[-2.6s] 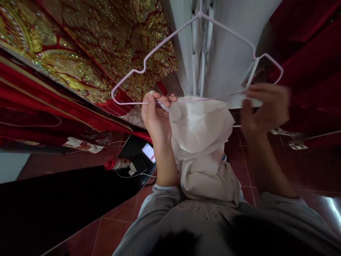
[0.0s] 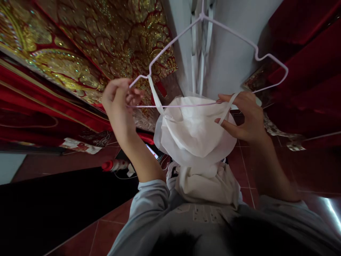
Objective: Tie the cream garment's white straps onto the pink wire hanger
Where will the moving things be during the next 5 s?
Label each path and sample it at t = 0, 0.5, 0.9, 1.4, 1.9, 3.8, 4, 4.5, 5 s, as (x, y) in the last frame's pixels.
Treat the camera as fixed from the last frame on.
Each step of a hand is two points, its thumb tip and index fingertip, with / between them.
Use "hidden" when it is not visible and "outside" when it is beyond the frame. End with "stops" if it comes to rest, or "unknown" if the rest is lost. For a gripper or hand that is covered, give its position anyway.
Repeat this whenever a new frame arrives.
pink wire hanger: (202, 68) (203, 66) (199, 67) (197, 68) (206, 66) (205, 62) (205, 64) (211, 65) (207, 64)
left hand: (128, 82)/(132, 83) (143, 91)/(153, 102) (145, 91)/(150, 103) (149, 96)/(152, 104) (162, 121)/(166, 113) (150, 95)/(160, 101) (147, 101)/(152, 99) (158, 96)/(146, 89) (157, 98)/(159, 99)
right hand: (214, 121)/(215, 99) (287, 86)/(331, 61) unknown

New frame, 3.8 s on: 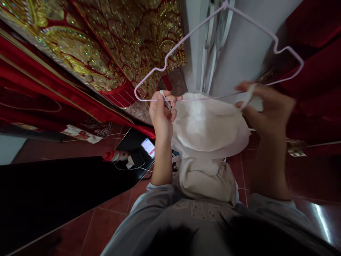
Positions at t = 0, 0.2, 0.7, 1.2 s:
pink wire hanger: (220, 57) (220, 59) (226, 60) (221, 59)
left hand: (159, 87)/(168, 95) (155, 93)/(160, 92) (167, 88)/(156, 80) (165, 91)/(167, 92)

